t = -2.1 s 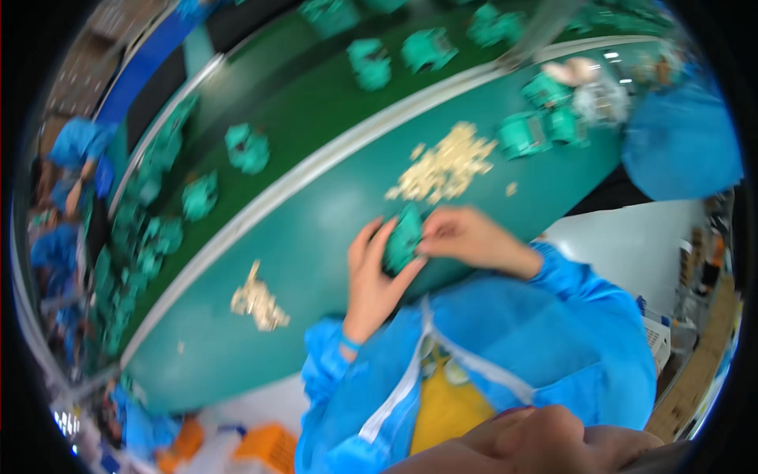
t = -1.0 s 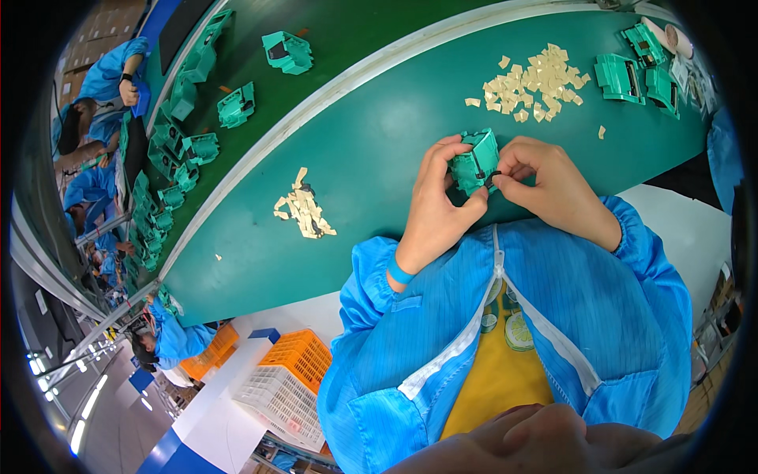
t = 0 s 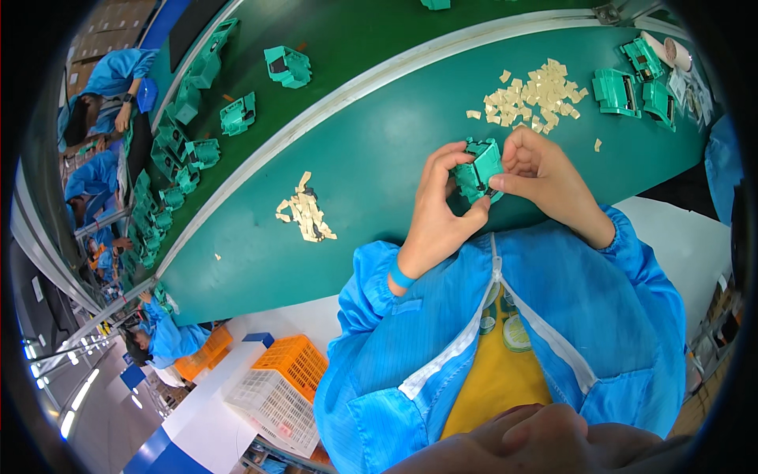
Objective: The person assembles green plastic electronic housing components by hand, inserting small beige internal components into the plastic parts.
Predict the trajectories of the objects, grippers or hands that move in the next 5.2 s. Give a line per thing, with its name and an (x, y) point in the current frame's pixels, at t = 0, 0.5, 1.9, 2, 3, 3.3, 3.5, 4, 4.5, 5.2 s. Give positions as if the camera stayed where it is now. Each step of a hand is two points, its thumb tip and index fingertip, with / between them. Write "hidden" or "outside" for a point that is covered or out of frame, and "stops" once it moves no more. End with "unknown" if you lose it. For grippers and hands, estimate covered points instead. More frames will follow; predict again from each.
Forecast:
green plastic housing: (478, 171) (389, 40) (358, 25) stops
green plastic housing: outside outside outside outside (498, 141) stops
small black adhesive strip: hidden hidden hidden hidden (489, 153) (499, 155) (507, 146) (516, 134) (525, 122) (534, 96)
left hand: (478, 201)/(470, 156) (407, 59)/(367, 32) (325, 158)/(319, 162) (330, 153)/(324, 157) (478, 165)/(481, 143) (491, 160)/(483, 136) (495, 150)/(486, 128) (511, 139)/(512, 129) (521, 130)/(521, 118) (526, 92)/(527, 80)
right hand: (494, 182)/(507, 164) (526, 127)/(520, 123) outside (500, 0)/outside (495, 160)/(497, 158) (503, 155)/(505, 153) (514, 149)/(513, 150) (522, 135)/(516, 136) (530, 125)/(524, 125) (545, 100)/(537, 97)

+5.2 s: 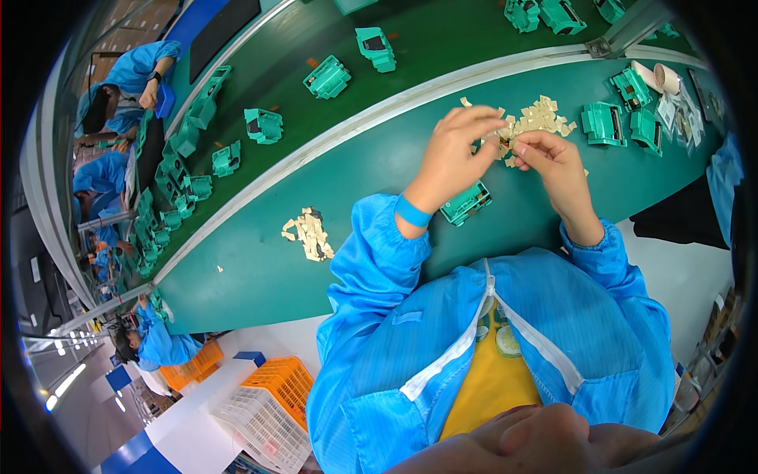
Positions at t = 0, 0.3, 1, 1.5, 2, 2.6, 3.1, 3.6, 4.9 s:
green plastic housing: (465, 203) (465, 203) (465, 203) (465, 203) (465, 203) (474, 191) (463, 186) (469, 184) (470, 178)
small black adhesive strip: (508, 142) (507, 146) (507, 152) (470, 136) (484, 167) (510, 161) (508, 180) (499, 198) (496, 192)
left hand: (497, 140)/(499, 127) (499, 154)/(497, 144) (497, 162)/(495, 154) (460, 149)/(462, 144) (470, 178)/(473, 168) (468, 212)/(438, 183) (476, 219)/(452, 169) (487, 211)/(467, 160) (481, 204)/(469, 167)
right hand: (519, 147)/(512, 143) (517, 145)/(515, 137) (517, 159)/(514, 152) (531, 102)/(536, 99) (485, 157)/(489, 174) (518, 158)/(521, 157) (517, 182)/(523, 177) (503, 202)/(507, 196) (499, 198)/(503, 192)

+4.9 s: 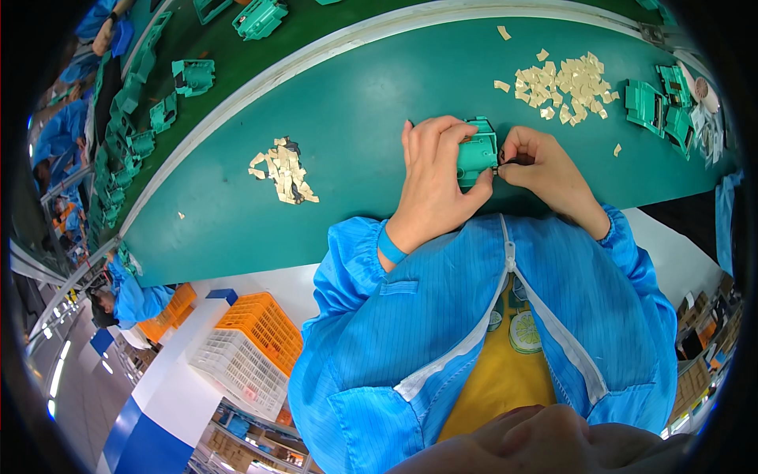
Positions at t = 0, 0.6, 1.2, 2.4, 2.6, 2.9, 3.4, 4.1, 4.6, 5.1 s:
green plastic housing: (476, 152) (481, 149) (485, 148) (485, 152) (484, 150) (486, 147) (491, 143) (407, 19) outside outside
left hand: (479, 174)/(472, 129) (481, 171)/(474, 129) (486, 175)/(473, 125) (472, 181)/(466, 134) (473, 184)/(465, 136) (477, 184)/(467, 133) (477, 178)/(468, 129) (465, 132)/(418, 77) (312, 140)/(300, 143) (301, 139)/(300, 142)
right hand: (503, 172)/(509, 165) (504, 170)/(512, 163) (504, 163)/(515, 167) (498, 178)/(508, 179) (498, 176)/(507, 176) (499, 173)/(508, 174) (498, 165)/(508, 156) (427, 10)/(430, 3) outside (418, 109)/(416, 102)

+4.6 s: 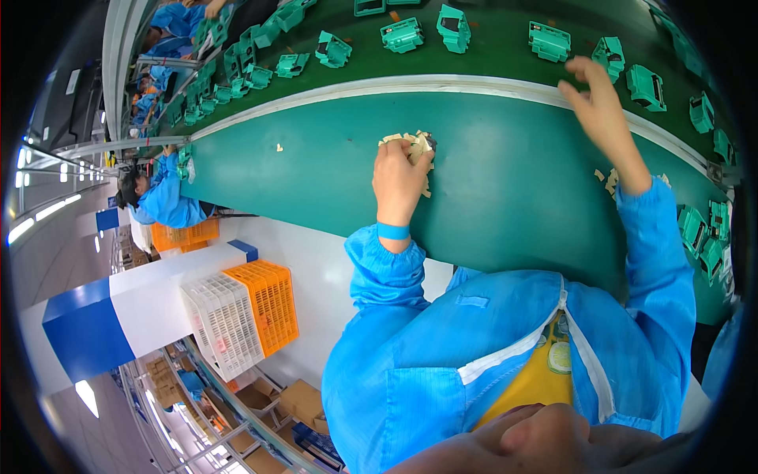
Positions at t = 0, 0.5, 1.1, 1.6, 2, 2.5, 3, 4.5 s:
small black adhesive strip: hidden hidden (425, 142) (469, 162) (512, 169) (577, 188) hidden (622, 194)
left hand: (421, 153)/(409, 150) (413, 147)/(409, 149) (424, 149)/(423, 146) (459, 168)/(457, 154) (511, 183)/(510, 160) (572, 184)/(572, 177) (592, 191)/(591, 186) (616, 200)/(615, 194)
right hand: (563, 85)/(570, 66) (522, 170)/(522, 164) (430, 144)/(431, 141) (473, 154)/(474, 149) (524, 169)/(521, 164) (578, 200)/(575, 193) (598, 191)/(597, 187) (627, 208)/(627, 200)

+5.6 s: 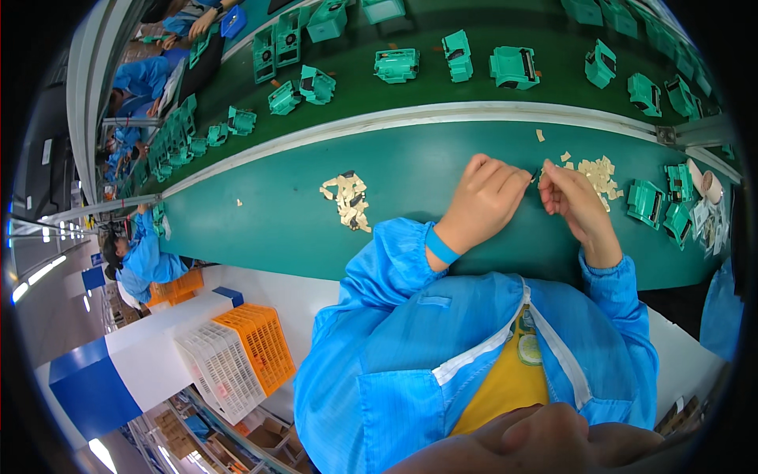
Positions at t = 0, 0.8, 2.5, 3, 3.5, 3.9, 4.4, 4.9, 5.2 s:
green plastic housing: (397, 65) (397, 65) (502, 201) (510, 201) (510, 172) (483, 60) (486, 68) stops
green plastic housing: (514, 66) (514, 66) (514, 66) (514, 66) (514, 66) (514, 66) (528, 187) (507, 206) (514, 210)
small black adhesive strip: (534, 178) hidden (547, 211) (545, 235) (562, 192) (624, 142) (592, 167) (553, 194) (542, 221)
left hand: (522, 184)/(524, 179) (511, 185)/(514, 170) (512, 240)/(498, 190) (521, 238)/(532, 196) (508, 205)/(506, 162) (479, 85)/(469, 52) (514, 215)/(519, 165) (487, 203)/(476, 176) (516, 235)/(529, 198)
right hand: (547, 166)/(545, 185) (523, 93)/(521, 33) (546, 220)/(552, 216) (549, 240)/(557, 238) (559, 216)/(568, 202) (600, 174)/(626, 148) (536, 197)/(561, 133) (555, 203)/(557, 195) (540, 225)/(547, 227)

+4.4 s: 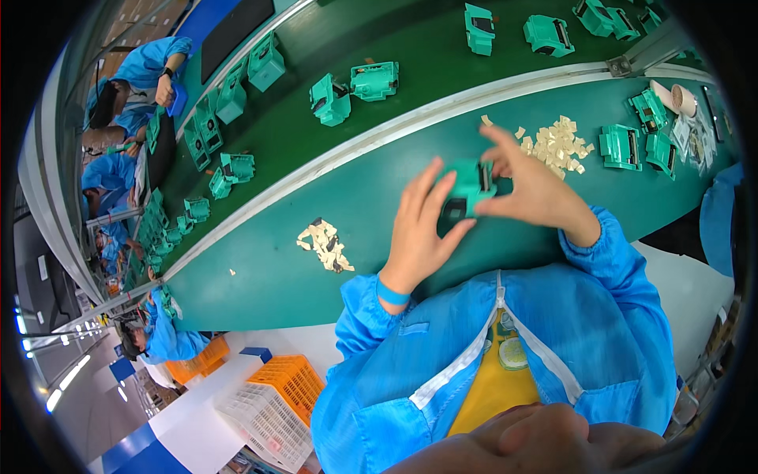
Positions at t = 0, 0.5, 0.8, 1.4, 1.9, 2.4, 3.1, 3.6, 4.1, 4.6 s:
green plastic housing: (470, 188) (460, 212) (470, 212) (471, 209) (472, 208) (474, 208) (475, 208) (480, 210) (477, 213) (487, 203)
small black adhesive strip: (535, 139) (503, 183) (502, 212) (501, 213) (499, 212) (500, 210) (497, 213) (494, 224) (489, 228) (496, 217)
left hand: (468, 219)/(452, 171) (439, 215)/(420, 193) (481, 236)/(480, 196) (478, 227)/(475, 190) (480, 225)/(476, 190) (481, 223)/(476, 189) (488, 229)/(476, 187) (482, 236)/(474, 195) (476, 235)/(471, 200) (482, 226)/(475, 182)
right hand: (484, 195)/(489, 117) (507, 193)/(508, 182) (501, 218)/(510, 217) (497, 217)/(509, 216) (496, 218)/(506, 215) (497, 216)/(508, 214) (500, 213)/(508, 214) (499, 224)/(505, 227) (496, 228)/(506, 229) (500, 209)/(508, 197)

